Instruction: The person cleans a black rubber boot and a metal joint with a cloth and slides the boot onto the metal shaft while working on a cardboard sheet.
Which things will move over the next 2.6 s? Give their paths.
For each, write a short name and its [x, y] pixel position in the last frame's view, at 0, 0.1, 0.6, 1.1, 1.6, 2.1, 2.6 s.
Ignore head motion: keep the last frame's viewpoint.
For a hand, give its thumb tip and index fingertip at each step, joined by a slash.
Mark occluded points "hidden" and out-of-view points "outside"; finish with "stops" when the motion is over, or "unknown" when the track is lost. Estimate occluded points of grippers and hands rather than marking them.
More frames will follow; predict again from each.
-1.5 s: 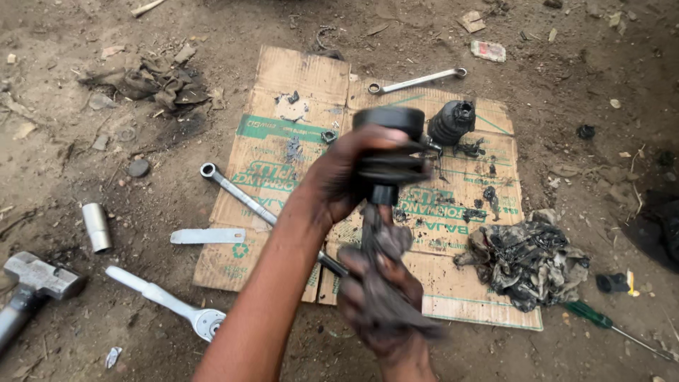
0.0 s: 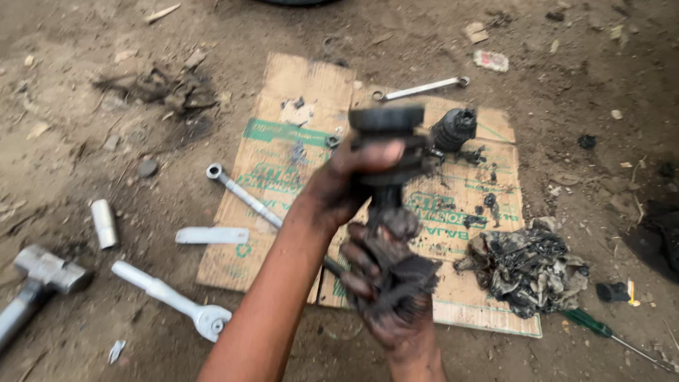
black ribbed rubber boot: [388, 151] [372, 136] [314, 114] [354, 159] [363, 155] [377, 152] [343, 155]
small dark greasy cloth: [401, 271] [378, 259] [394, 247] [390, 239] [416, 234] stops
left hand: [389, 155]/[411, 127] [378, 124]/[391, 115] [290, 77]/[318, 83] [336, 118]/[360, 137] [356, 119]/[370, 138] [369, 135]/[387, 132] [299, 139]/[346, 132]
right hand: [384, 240]/[381, 222] [364, 228]/[366, 208] [401, 231]/[386, 203] [397, 228]/[408, 202] [378, 230]/[393, 186] [426, 244]/[389, 193] [423, 239]/[432, 236]

